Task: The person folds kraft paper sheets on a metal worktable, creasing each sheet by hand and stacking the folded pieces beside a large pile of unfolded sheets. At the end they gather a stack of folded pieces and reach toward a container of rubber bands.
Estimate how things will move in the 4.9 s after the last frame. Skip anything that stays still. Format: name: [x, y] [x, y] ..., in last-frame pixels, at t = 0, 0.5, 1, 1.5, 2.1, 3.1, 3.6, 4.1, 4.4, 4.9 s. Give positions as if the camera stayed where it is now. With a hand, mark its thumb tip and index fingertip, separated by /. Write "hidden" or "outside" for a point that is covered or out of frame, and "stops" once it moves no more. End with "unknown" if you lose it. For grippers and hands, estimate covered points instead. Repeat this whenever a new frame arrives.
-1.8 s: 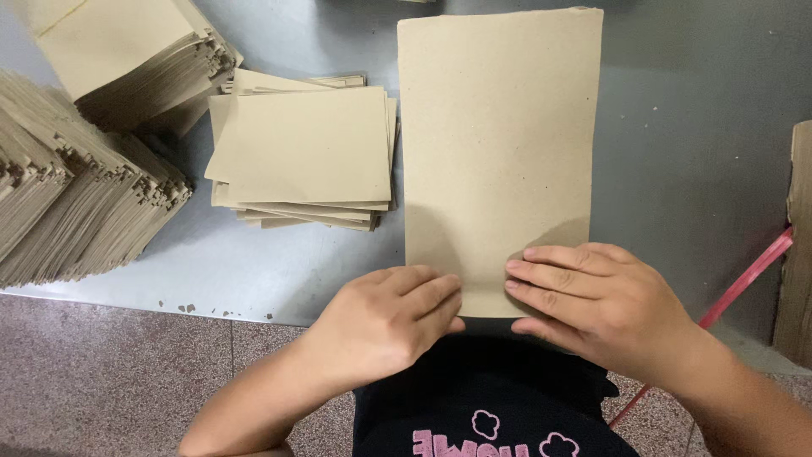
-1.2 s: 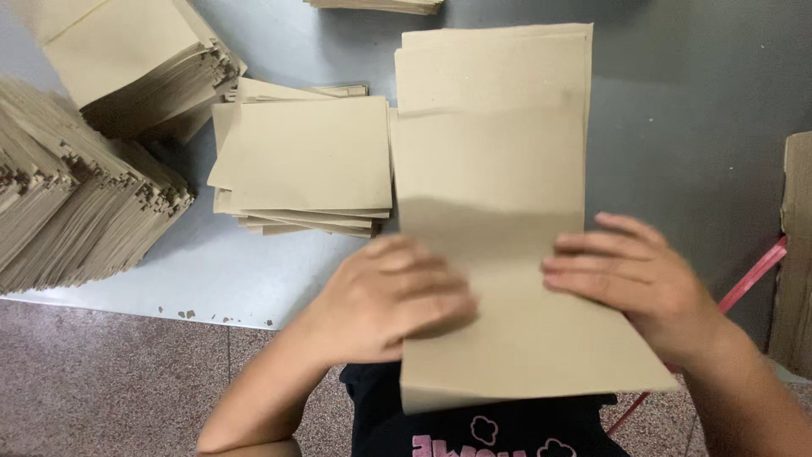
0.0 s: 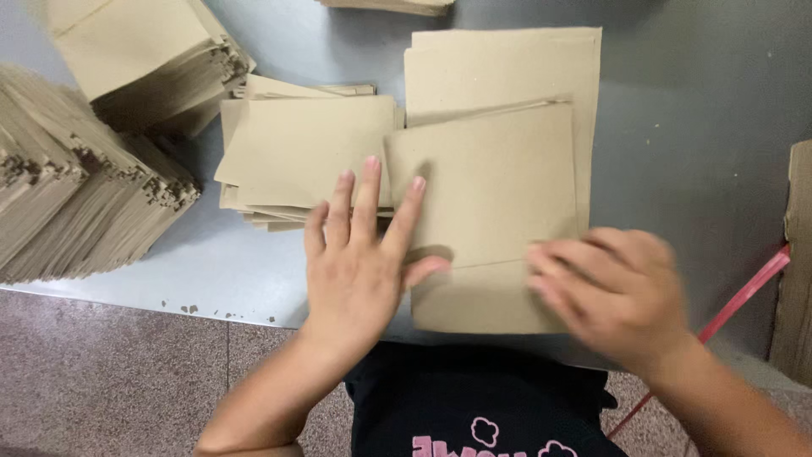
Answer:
kraft paper sheet: [485, 188] [352, 157] [315, 154] stops
kraft paper sheet: [502, 74] [502, 74] [505, 186] [506, 208] [506, 210] [505, 218] [505, 219] [505, 220] [504, 220] [513, 202]
left hand: [444, 257]/[420, 180] [316, 225]/[336, 201] [460, 347]/[453, 317] [428, 311]/[455, 288] [430, 299]/[448, 280] [433, 304]/[446, 279] [436, 303]/[447, 281] [438, 305]/[451, 279] [460, 383]/[459, 276] [452, 241]/[441, 216]
right hand: [526, 282]/[528, 256] [527, 339]/[522, 311] [534, 331]/[528, 314] [564, 336]/[570, 320] [572, 336]/[558, 340] [552, 375]/[531, 347] [539, 367]/[523, 332] [538, 345]/[521, 327] [542, 328]/[542, 311] [592, 313]/[581, 240]

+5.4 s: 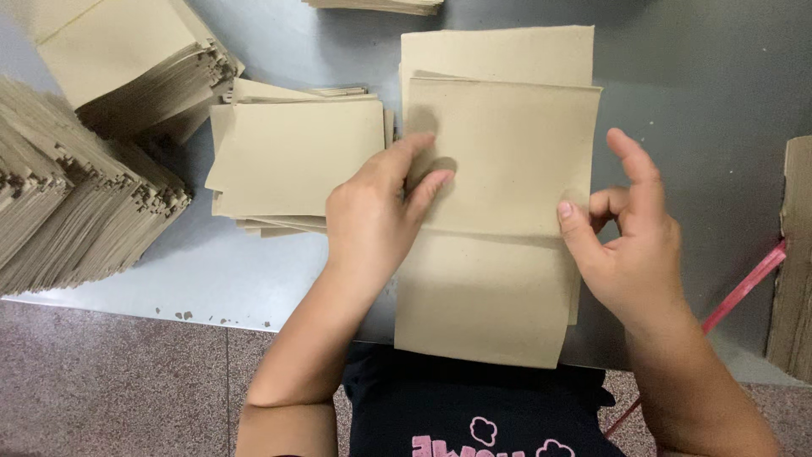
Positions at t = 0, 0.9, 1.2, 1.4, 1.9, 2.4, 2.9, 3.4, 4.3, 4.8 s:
kraft paper sheet: [500, 159] [498, 160] [501, 159] [358, 114] [298, 143] stops
kraft paper sheet: [482, 298] [482, 298] [482, 298] [499, 226] [494, 199] [498, 178] [497, 177] [474, 261] [543, 250] [508, 318]
left hand: [449, 174]/[426, 127] [448, 238]/[446, 207] [428, 233]/[448, 207] [294, 181]/[303, 163] [449, 351]/[461, 321] [453, 335]/[459, 318] [460, 330]/[453, 307] [435, 328]/[327, 143] [477, 285]/[467, 219] [485, 311]/[486, 297]
right hand: [565, 208]/[619, 138] [541, 267]/[547, 237] [508, 376]/[499, 329] [510, 351]/[487, 321] [519, 327]/[499, 297] [503, 332]/[496, 285] [512, 317]/[499, 282] [579, 366]/[561, 326] [602, 250]/[592, 234] [566, 290]/[605, 226]

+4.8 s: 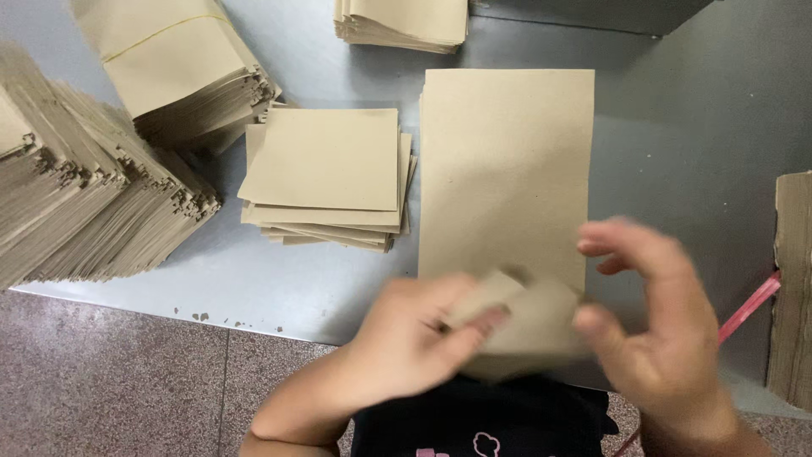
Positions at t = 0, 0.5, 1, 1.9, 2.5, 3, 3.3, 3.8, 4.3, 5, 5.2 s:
kraft paper sheet: [514, 324] [524, 350] [336, 183] [334, 175] [334, 175] [334, 175] [334, 175] [334, 175] [334, 175] hidden hidden
kraft paper sheet: [505, 190] [505, 190] [505, 190] [506, 195] [505, 216] [505, 198] [499, 189] [499, 185] [493, 184] [332, 173] [332, 173]
kraft paper sheet: hidden hidden hidden hidden hidden [507, 96] [507, 96] [507, 96] [507, 96] [505, 197] [508, 239]
left hand: [491, 322]/[492, 310] [411, 367]/[428, 359] [286, 243]/[289, 196] [460, 354]/[462, 312] [426, 281]/[454, 258] [445, 242]/[419, 167] [444, 229]/[442, 195] [467, 253]/[441, 190] [451, 261]/[472, 229] [437, 348]/[445, 278] [429, 322]/[458, 287]
right hand: [569, 304]/[605, 245] [592, 286]/[596, 271] [503, 349]/[503, 314] [504, 334]/[496, 309] [527, 342]/[506, 316] [558, 246]/[600, 186] [551, 224]/[600, 177] [477, 288]/[483, 251] [515, 342]/[515, 303] [517, 345]/[514, 327] [542, 393]/[544, 377]

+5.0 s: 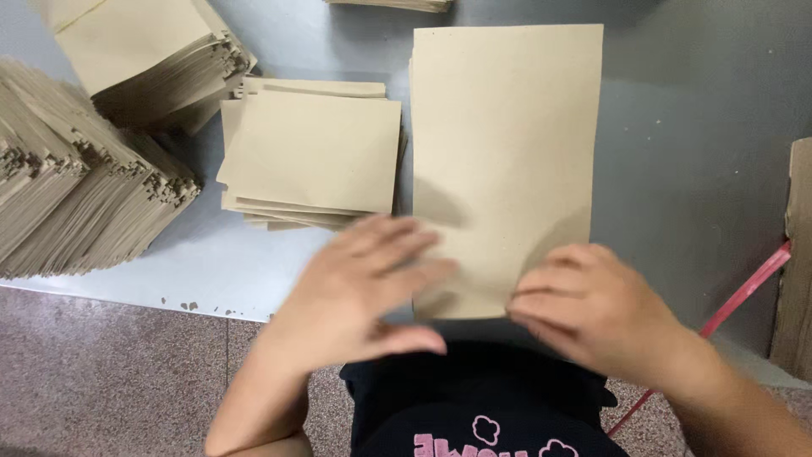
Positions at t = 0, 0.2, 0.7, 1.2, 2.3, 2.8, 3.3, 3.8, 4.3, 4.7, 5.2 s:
kraft paper sheet: [505, 171] [509, 218] [537, 183] [513, 172] [519, 204] [508, 201] [516, 183] [524, 180] [501, 162] [313, 157] [316, 150]
kraft paper sheet: hidden hidden hidden hidden [460, 317] [460, 317] [460, 317] [460, 317] [460, 317] [499, 241] [502, 235]
left hand: [435, 331]/[442, 260] [426, 304]/[457, 268] [451, 209]/[424, 205] [452, 205]/[438, 148] [441, 243]/[411, 153] [446, 196]/[416, 116] [451, 175]/[443, 125] [476, 192]/[461, 104] [455, 245]/[475, 218] [316, 222]/[321, 202] [422, 362]/[460, 339]
right hand: [518, 324]/[514, 306] [544, 373]/[546, 357] [617, 211]/[604, 176] [563, 180]/[579, 136] [610, 222]/[738, 122] [542, 260]/[549, 238] [513, 278]/[477, 245] [528, 292]/[498, 254] [527, 338]/[531, 290] [521, 269]/[545, 194] [578, 258]/[587, 224]

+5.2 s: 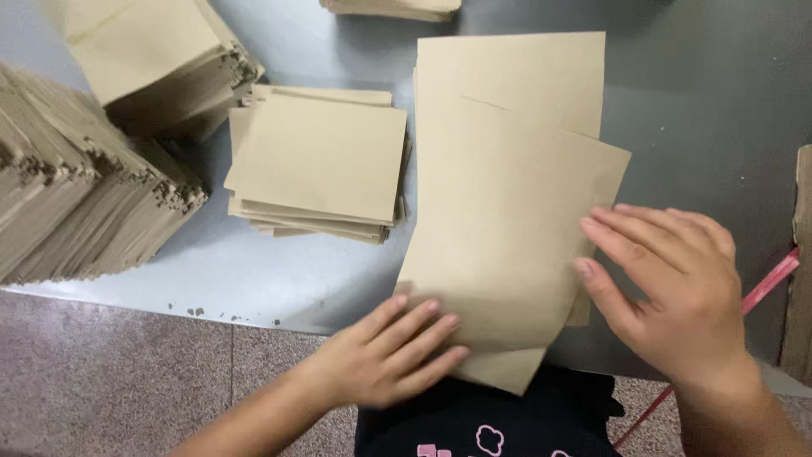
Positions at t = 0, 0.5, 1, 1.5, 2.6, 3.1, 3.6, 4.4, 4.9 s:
kraft paper sheet: [507, 241] [525, 174] [511, 174] [509, 173] [493, 246] [529, 232] [531, 229] [529, 227] [323, 162]
left hand: [427, 368]/[466, 345] [458, 312]/[489, 272] [466, 327]/[474, 284] [449, 333]/[470, 299] [449, 313]/[472, 305] [471, 300]/[450, 212] [461, 243]/[454, 217] [467, 295]/[506, 263] [307, 217]/[312, 200]
right hand: [584, 264]/[593, 229] [524, 343]/[534, 303] [516, 330]/[513, 301] [522, 322]/[514, 298] [574, 354]/[556, 284] [582, 273]/[596, 255] [585, 256]/[638, 192] [616, 333]/[614, 314] [528, 334]/[527, 304]

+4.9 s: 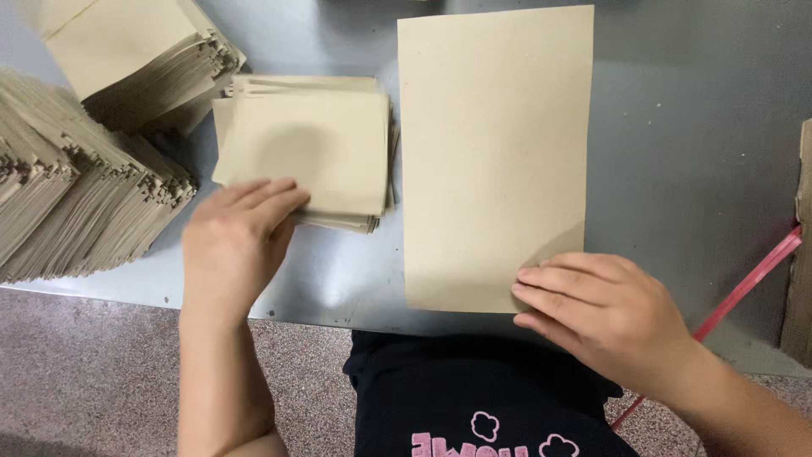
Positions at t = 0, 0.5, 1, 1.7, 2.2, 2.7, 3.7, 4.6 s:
kraft paper sheet: [495, 159] [502, 173] [494, 162] [491, 156] [490, 162] [305, 163] [305, 148] [305, 148]
kraft paper sheet: hidden hidden [497, 47] [497, 47] [497, 47] [497, 47] [493, 198] [494, 221]
left hand: [297, 209]/[301, 191] [419, 313]/[454, 260] [428, 213]/[387, 145] [448, 231]/[426, 178] [451, 248]/[471, 199] [297, 223]/[301, 202] [430, 262]/[434, 235] [433, 279]/[441, 251]
right hand: [521, 320]/[520, 291] [548, 329]/[546, 319] [569, 208]/[625, 136] [473, 282]/[468, 234] [530, 325]/[535, 290] [515, 324]/[501, 290] [620, 256]/[638, 224] [550, 391]/[528, 329]

